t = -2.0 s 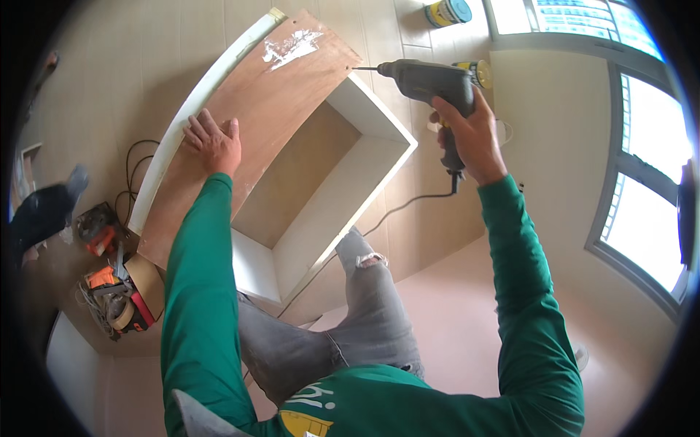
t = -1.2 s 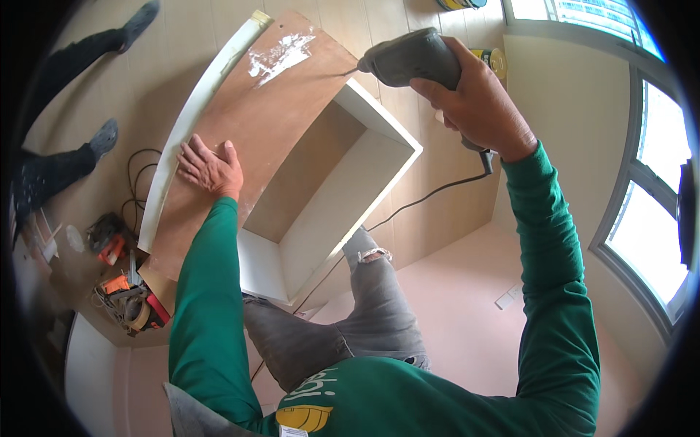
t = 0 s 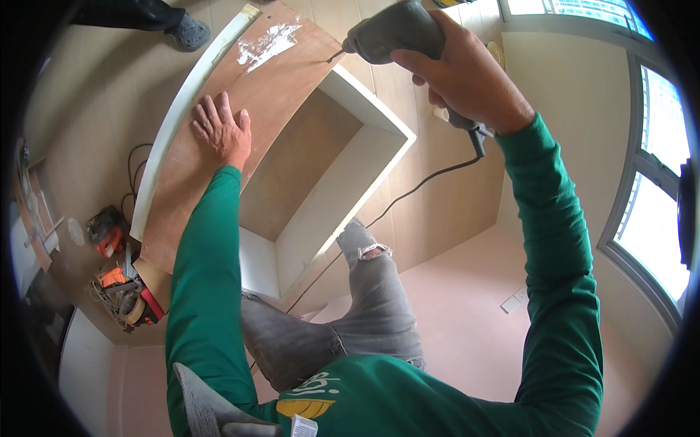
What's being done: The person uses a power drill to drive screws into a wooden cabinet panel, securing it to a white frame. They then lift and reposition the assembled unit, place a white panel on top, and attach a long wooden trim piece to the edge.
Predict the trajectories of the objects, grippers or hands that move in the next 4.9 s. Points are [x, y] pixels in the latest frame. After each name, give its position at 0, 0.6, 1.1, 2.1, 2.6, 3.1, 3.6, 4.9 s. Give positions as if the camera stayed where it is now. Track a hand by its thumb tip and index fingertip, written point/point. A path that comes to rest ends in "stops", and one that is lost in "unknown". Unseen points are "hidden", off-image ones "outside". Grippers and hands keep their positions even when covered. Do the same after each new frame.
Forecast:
grey corded power drill: [402, 35] [413, 56] [405, 41] [390, 30] [437, 40] [400, 7] outside outside
left hand: [243, 111]/[223, 93] [248, 111]/[227, 91] [250, 112]/[228, 92] [252, 112]/[230, 92] [311, 87]/[301, 65] [230, 81]/[228, 83] [207, 111]/[203, 112] [213, 112]/[210, 113]
right hand: [402, 59]/[418, 38] [421, 80]/[435, 54] [411, 62]/[430, 35] [394, 51]/[416, 18] [448, 64]/[459, 41] [408, 29]/[421, 11] outside outside

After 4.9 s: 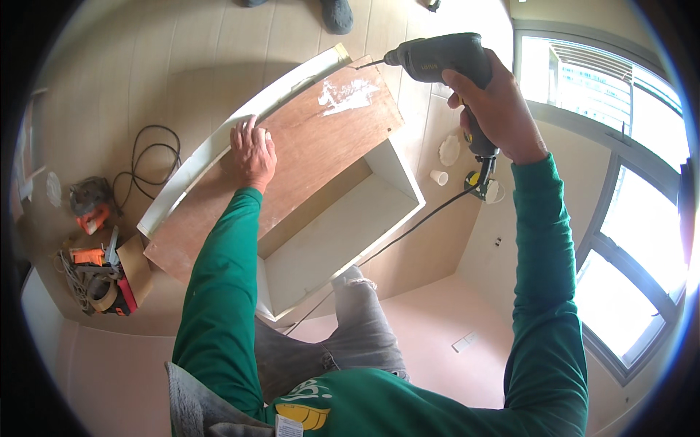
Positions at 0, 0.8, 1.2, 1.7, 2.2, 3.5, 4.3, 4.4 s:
grey corded power drill: [446, 61] [456, 238] [466, 265] [404, 289] [330, 333] [281, 357] [278, 354] [293, 362]
long brown plywood panel: [282, 162] [282, 162] [282, 162] [282, 162] [282, 162] [251, 203] [241, 209] [236, 210]
left hand: [267, 132]/[262, 131] [348, 74]/[348, 65] [363, 57]/[359, 51] [192, 262]/[189, 256] [112, 286]/[107, 289] [181, 246]/[200, 238] [168, 248]/[182, 233] [171, 245]/[185, 235]
right hand: [449, 74]/[459, 66] [463, 258]/[467, 241] [471, 283]/[474, 270] [412, 306]/[417, 289] [335, 348]/[345, 329] [288, 382]/[300, 362] [286, 375]/[297, 350] [296, 382]/[308, 362]

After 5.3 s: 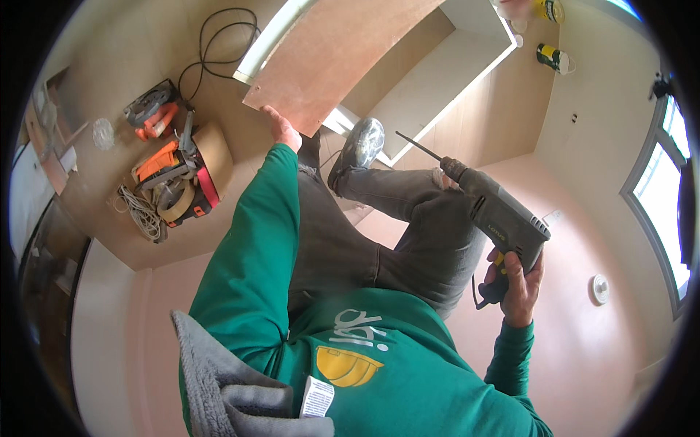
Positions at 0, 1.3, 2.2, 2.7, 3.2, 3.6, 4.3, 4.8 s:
grey corded power drill: [503, 216] [435, 249] [376, 235] [375, 233] [410, 256] [456, 282] [522, 291] [527, 292]
long brown plywood panel: [339, 44] [347, 17] [488, 122] [488, 122] hidden hidden hidden hidden
white and brown wooden cabinet: [394, 66] [394, 66] [400, 72] [432, 102] [451, 145] [468, 85] [545, 180] [510, 117]
left hand: [262, 107]/[275, 114] [237, 106]/[240, 117] [340, 130]/[347, 118] [397, 136]/[398, 125] [520, 152]/[517, 132] [535, 107]/[544, 81] [447, 186]/[476, 165] [359, 44]/[355, 49]
right hand: [514, 252]/[517, 229] [435, 257]/[441, 250] [382, 245]/[371, 239] [378, 240]/[371, 235] [410, 266]/[407, 259] [452, 294]/[453, 285] [517, 307]/[528, 290] [522, 315]/[529, 297]

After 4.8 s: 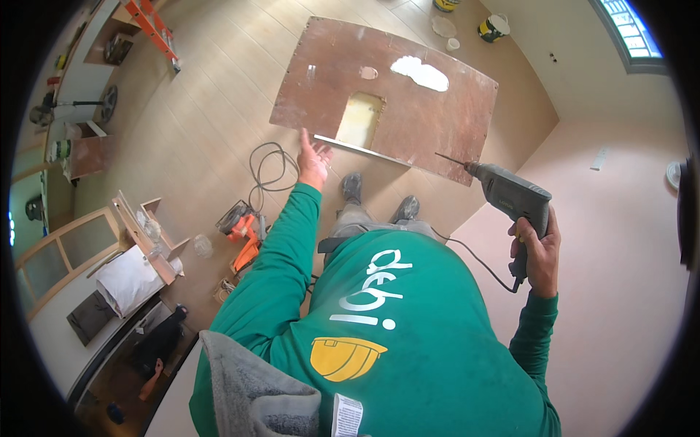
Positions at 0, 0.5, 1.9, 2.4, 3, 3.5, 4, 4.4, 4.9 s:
grey corded power drill: [512, 196] [491, 193] [301, 57] [323, 45] [318, 4] stops
white and brown wooden cabinet: [385, 98] [385, 101] [355, 105] [360, 100] [350, 93] [358, 99] stops
left hand: [307, 130]/[316, 134] [312, 122]/[323, 116] [320, 125]/[333, 136] [315, 120]/[334, 130] [311, 80]/[332, 93] [318, 81]/[335, 98] [322, 85]/[333, 102] [323, 86]/[333, 102] [319, 83]/[331, 101]
right hand: [523, 220]/[528, 201] [502, 221]/[510, 200] [289, 62]/[324, 51] [314, 52]/[348, 42] [313, 9]/outside [296, 8]/outside stops

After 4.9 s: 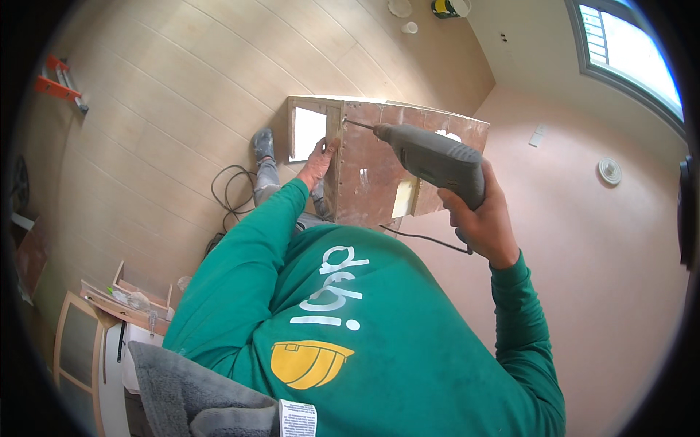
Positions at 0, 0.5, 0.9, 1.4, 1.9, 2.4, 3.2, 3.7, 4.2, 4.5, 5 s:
grey corded power drill: [437, 160] [449, 158] [452, 162] [448, 143] [444, 146] [449, 140] [471, 179] [438, 206] [431, 201] [430, 193] [433, 195]
left hand: [336, 141]/[328, 139] [337, 141]/[330, 139] [346, 140]/[326, 116] [339, 116]/[337, 114] [340, 115]/[335, 116] [349, 121]/[334, 113] [347, 91]/[345, 88] [313, 128]/[320, 126] [342, 160]/[326, 146] [342, 161]/[324, 146] [343, 157]/[332, 138]
right hand: [445, 194]/[460, 158] [455, 192]/[469, 156] [461, 197]/[475, 162] [452, 176]/[465, 143] [446, 179]/[462, 146] [453, 169]/[464, 143] [478, 211]/[488, 181] [443, 238]/[456, 203] [435, 233]/[451, 198] [434, 225]/[447, 191] [434, 228]/[457, 186]

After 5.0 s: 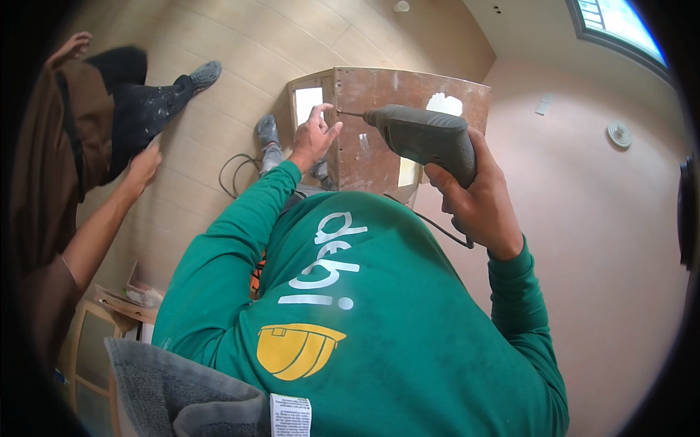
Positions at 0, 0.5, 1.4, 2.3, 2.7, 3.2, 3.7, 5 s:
grey corded power drill: [427, 138] [437, 173] [425, 171] [409, 168] [429, 166] [424, 187] [392, 205] [414, 257]
left hand: [341, 126]/[329, 110] [331, 88]/[329, 89] [340, 143]/[330, 145] [341, 144]/[331, 147] [336, 143]/[332, 148] [329, 145]/[327, 149] [333, 147]/[331, 152] [344, 140]/[345, 134]
right hand: [432, 171]/[452, 127] [443, 207]/[457, 169] [430, 202]/[445, 167] [414, 199]/[436, 155] [437, 195]/[449, 162] [431, 217]/[444, 182] [410, 243]/[409, 193] [412, 280]/[432, 246]

